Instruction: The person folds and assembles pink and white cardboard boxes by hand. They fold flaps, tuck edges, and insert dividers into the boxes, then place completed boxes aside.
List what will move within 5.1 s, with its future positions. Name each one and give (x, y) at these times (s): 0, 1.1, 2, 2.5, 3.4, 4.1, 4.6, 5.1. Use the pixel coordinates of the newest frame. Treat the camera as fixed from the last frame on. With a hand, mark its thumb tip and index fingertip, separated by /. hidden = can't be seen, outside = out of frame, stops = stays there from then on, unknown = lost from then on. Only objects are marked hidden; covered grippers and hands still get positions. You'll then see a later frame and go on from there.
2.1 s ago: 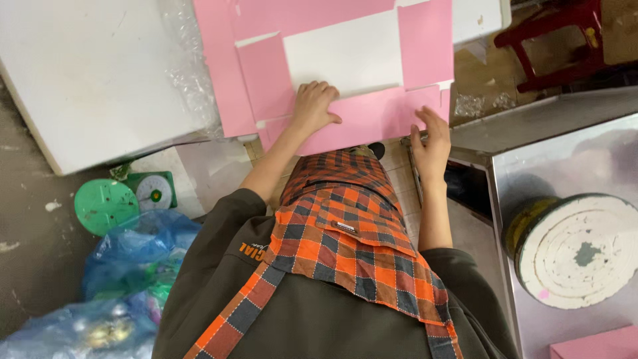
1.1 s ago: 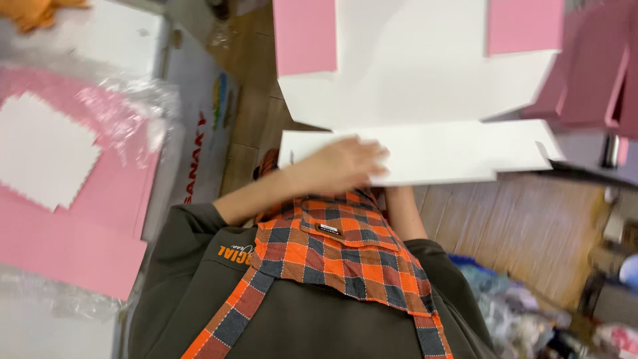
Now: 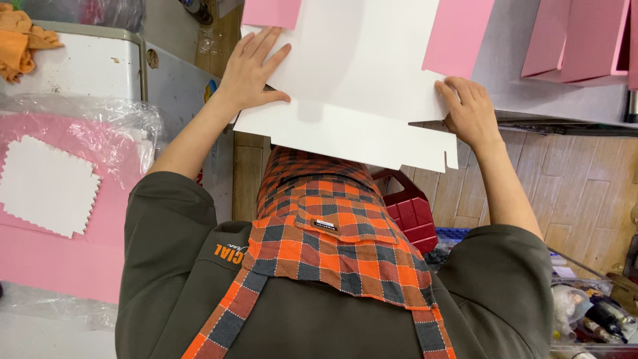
pink and white cardboard box blank: (359, 55) (356, 38) (371, 50) (362, 74) (358, 82) (374, 79) (370, 85) (379, 88)
left hand: (290, 100)/(285, 44) (270, 64)/(285, 42) (278, 98)/(285, 54) (279, 110)/(288, 66) (290, 114)/(315, 90) (289, 99)/(314, 88) (283, 113)/(313, 89) (306, 124)/(343, 111)
right hand: (454, 109)/(438, 83) (434, 101)/(478, 57) (451, 97)/(461, 75) (467, 104)/(461, 93) (424, 144)/(413, 114) (436, 144)/(416, 110) (457, 132)/(424, 107) (470, 135)/(433, 111)

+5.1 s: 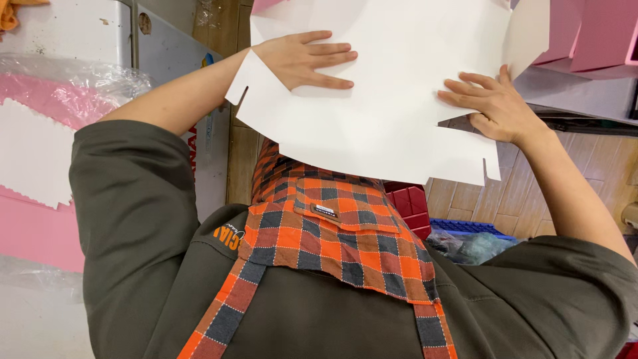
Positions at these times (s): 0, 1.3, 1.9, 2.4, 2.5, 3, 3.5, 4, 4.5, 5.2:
pink and white cardboard box blank: (389, 65) (390, 21) (380, 2) outside outside (386, 10) (403, 26) (403, 25) (393, 38) (391, 41)
left hand: (311, 100)/(350, 87) outside (366, 46)/outside (326, 0)/outside (338, 16)/outside (366, 44)/outside (362, 46)/(357, 33) (358, 58)/(360, 51) (369, 73)/(374, 51) (376, 61)/(376, 57)
right hand: (478, 119)/(442, 93) (471, 54)/(489, 47) (375, 36)/outside (372, 35)/outside (371, 36)/outside (378, 50)/outside (378, 49)/(394, 45) (397, 72)/(387, 67) (373, 113)/(374, 90) (366, 114)/(371, 90)

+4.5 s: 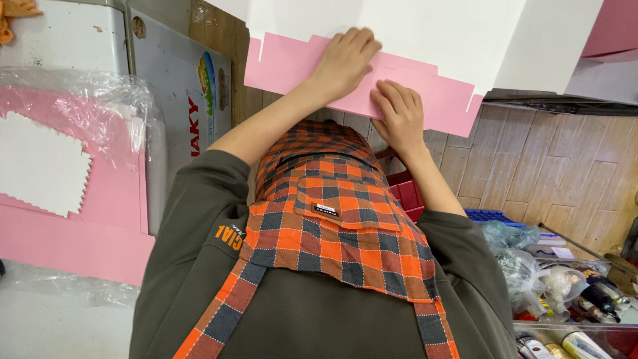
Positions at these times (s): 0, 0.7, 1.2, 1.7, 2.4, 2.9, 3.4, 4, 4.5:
pink and white cardboard box blank: (394, 35) (392, 39) (379, 39) (379, 48) (377, 50) (389, 43) (370, 14) (408, 14) (379, 50)
left hand: (370, 71)/(374, 49) (377, 60)/(376, 56) (372, 70)/(373, 66) (358, 89)/(368, 77) (341, 108)/(345, 79) (327, 60)/(320, 32) outside (309, 49)/outside (252, 89)/(256, 101)
right hand: (375, 113)/(375, 90) (368, 115)/(373, 90) (409, 69)/(406, 63) (398, 88)/(396, 77) (399, 102)/(393, 84) (355, 107)/(348, 85) (309, 46)/(303, 23) (438, 55)/(437, 28) (453, 138)/(458, 84)

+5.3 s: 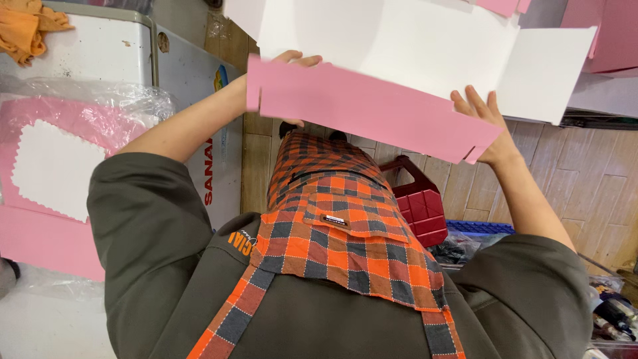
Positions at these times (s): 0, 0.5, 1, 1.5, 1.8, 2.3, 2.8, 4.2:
pink and white cardboard box blank: (389, 65) (395, 39) (399, 41) (391, 36) (391, 42) stops
left hand: (304, 127)/(328, 78) (328, 60)/(326, 52) unknown
right hand: (444, 139)/(447, 106) (478, 99)/(486, 84) (462, 75)/(513, 33) (384, 55)/(418, 7) (386, 64)/(417, 23) (396, 68)/(415, 37) (398, 73)/(413, 49) (422, 82)/(423, 76)

